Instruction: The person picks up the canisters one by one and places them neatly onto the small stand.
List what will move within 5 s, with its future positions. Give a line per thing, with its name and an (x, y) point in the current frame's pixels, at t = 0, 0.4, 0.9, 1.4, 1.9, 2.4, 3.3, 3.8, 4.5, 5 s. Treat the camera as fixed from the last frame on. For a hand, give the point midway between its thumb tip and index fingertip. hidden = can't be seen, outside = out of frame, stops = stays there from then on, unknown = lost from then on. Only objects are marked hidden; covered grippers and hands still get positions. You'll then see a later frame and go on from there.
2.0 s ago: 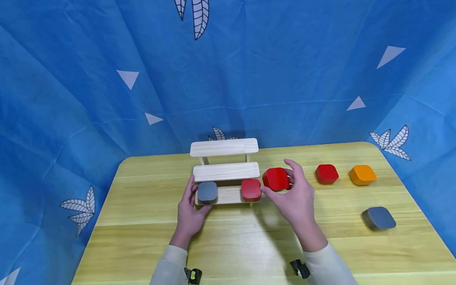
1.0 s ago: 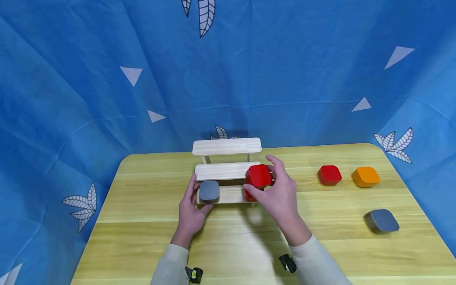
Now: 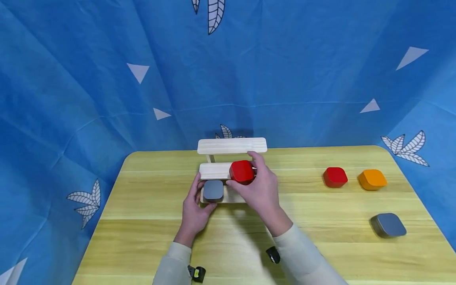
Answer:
red square canister: (242, 171) (232, 169) (224, 169) (218, 166) (214, 166) stops
right hand: (239, 166) (231, 163) (222, 163) (215, 162) (211, 162) (209, 162) (210, 164) (212, 164) (221, 163) (232, 162)

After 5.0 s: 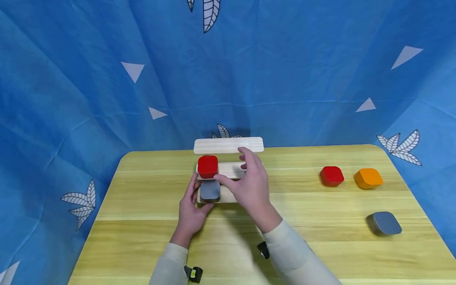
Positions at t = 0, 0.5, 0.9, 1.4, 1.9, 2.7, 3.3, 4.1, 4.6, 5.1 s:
right hand: (228, 162) (239, 160) (247, 161) (254, 161) (261, 162) (273, 162) (282, 164) (297, 168) (306, 169) (317, 172)

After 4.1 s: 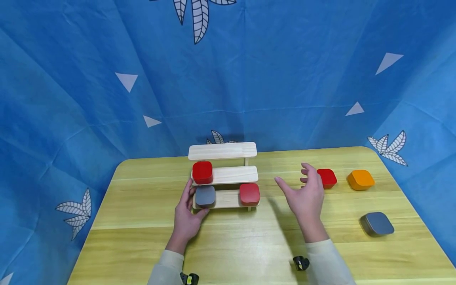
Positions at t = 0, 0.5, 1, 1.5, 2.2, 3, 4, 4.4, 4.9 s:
right hand: (290, 171) (299, 172) (309, 175) (318, 175) (324, 178) (327, 176) stops

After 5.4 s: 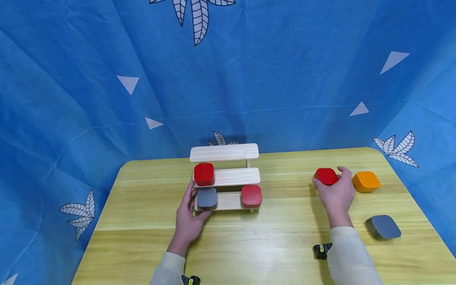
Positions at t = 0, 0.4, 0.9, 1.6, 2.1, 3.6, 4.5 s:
red square canister: (326, 177) (322, 175) (316, 170) (309, 165) (299, 166) (261, 169) (251, 171)
right hand: (328, 172) (323, 169) (319, 164) (310, 160) (301, 160) (260, 163) (251, 165)

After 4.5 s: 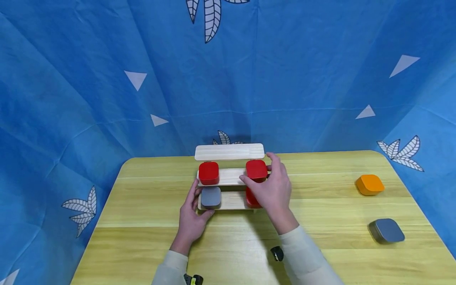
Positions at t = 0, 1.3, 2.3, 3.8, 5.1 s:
right hand: (256, 165) (257, 166) (269, 165) (286, 166) (302, 168)

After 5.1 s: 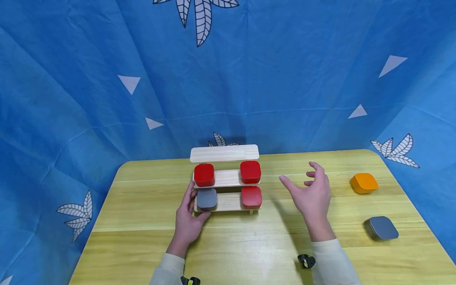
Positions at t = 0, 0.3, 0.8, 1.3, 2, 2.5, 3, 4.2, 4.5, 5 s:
right hand: (296, 168) (301, 169) (310, 170) (318, 170) (330, 171) (337, 171) (345, 171) (358, 175) (363, 176) (368, 176)

